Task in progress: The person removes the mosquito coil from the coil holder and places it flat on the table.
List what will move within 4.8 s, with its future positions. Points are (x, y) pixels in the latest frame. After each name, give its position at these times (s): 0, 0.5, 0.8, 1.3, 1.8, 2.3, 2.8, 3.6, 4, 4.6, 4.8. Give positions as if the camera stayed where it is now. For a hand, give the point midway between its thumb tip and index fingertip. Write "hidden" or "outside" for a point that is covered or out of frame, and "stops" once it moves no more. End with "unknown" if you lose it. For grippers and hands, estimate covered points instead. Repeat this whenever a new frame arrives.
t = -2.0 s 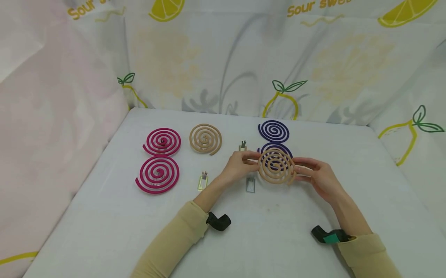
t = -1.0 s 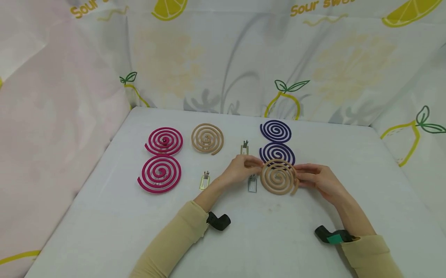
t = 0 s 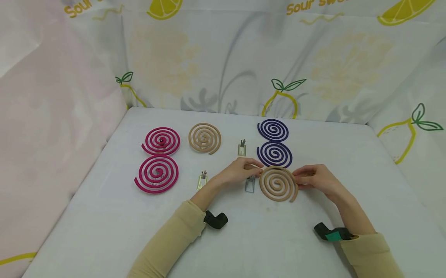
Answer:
left hand: (258, 169) (258, 170) (259, 170) (259, 165) (258, 164) (235, 143) (192, 123) (180, 124) (183, 125) stops
right hand: (290, 177) (291, 176) (291, 173) (291, 171) (291, 169) (296, 154) (267, 128) (225, 127) (221, 134) (217, 139) (217, 140)

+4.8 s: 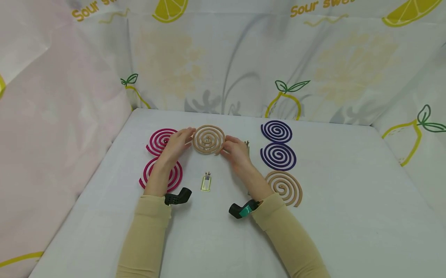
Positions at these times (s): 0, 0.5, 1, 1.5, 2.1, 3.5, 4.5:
tan mosquito coil: (208, 140) (209, 140) (208, 140) (209, 139) (209, 137) (214, 132) (223, 129)
left hand: (188, 129) (189, 129) (189, 130) (188, 129) (188, 128) (192, 124) (200, 125)
right hand: (220, 141) (220, 140) (221, 140) (220, 139) (220, 138) (225, 134) (235, 129)

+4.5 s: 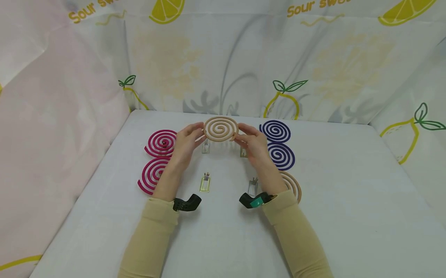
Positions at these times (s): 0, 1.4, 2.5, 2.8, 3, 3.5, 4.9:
tan mosquito coil: (221, 129) (242, 124) (280, 123) (290, 124) (295, 125) (301, 128) (310, 137)
left hand: (198, 126) (223, 126) (261, 124) (271, 124) (276, 125) (283, 128) (295, 139)
right hand: (234, 129) (258, 124) (294, 123) (304, 125) (308, 126) (315, 130) (323, 137)

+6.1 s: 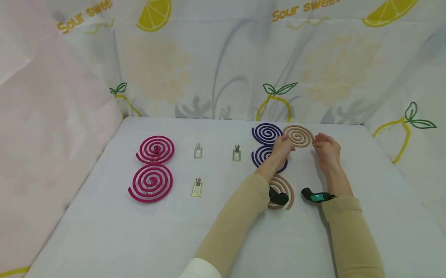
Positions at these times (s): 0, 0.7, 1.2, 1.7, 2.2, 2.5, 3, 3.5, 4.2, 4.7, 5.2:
left hand: (289, 142) (288, 141) (245, 148) (197, 152) (157, 157) (139, 162) (128, 167) (132, 171) stops
right hand: (314, 139) (314, 124) (283, 126) (263, 134) (245, 143) (228, 149) (183, 155) (166, 181) (165, 185) stops

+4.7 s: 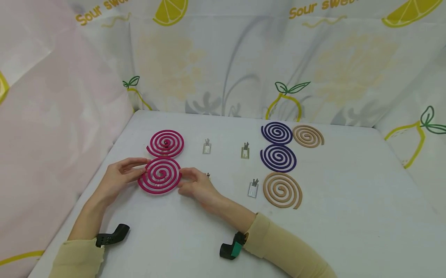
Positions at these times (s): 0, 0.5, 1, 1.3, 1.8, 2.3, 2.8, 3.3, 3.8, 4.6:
pink mosquito coil: (160, 175) (160, 174) (160, 174) (161, 173) (163, 171) (166, 169) (186, 162) (206, 161) (219, 162) (238, 163)
left hand: (141, 165) (140, 165) (141, 164) (141, 165) (142, 164) (145, 161) (163, 155) (183, 154) (198, 157) (217, 158)
right hand: (174, 180) (174, 179) (173, 179) (174, 177) (177, 173) (179, 169) (200, 164) (220, 162) (233, 162) (252, 162)

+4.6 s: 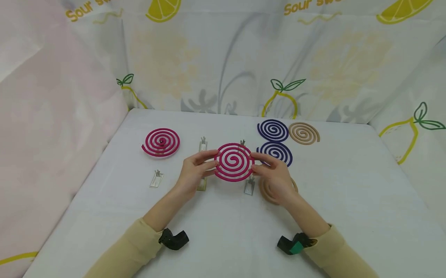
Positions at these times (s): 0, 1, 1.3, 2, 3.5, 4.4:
pink mosquito coil: (233, 161) (253, 156) (260, 152) (272, 151) (296, 148) (302, 154)
left hand: (213, 157) (234, 149) (241, 146) (254, 145) (279, 145) (283, 151)
right hand: (248, 160) (268, 153) (275, 149) (284, 148) (311, 143) (317, 148)

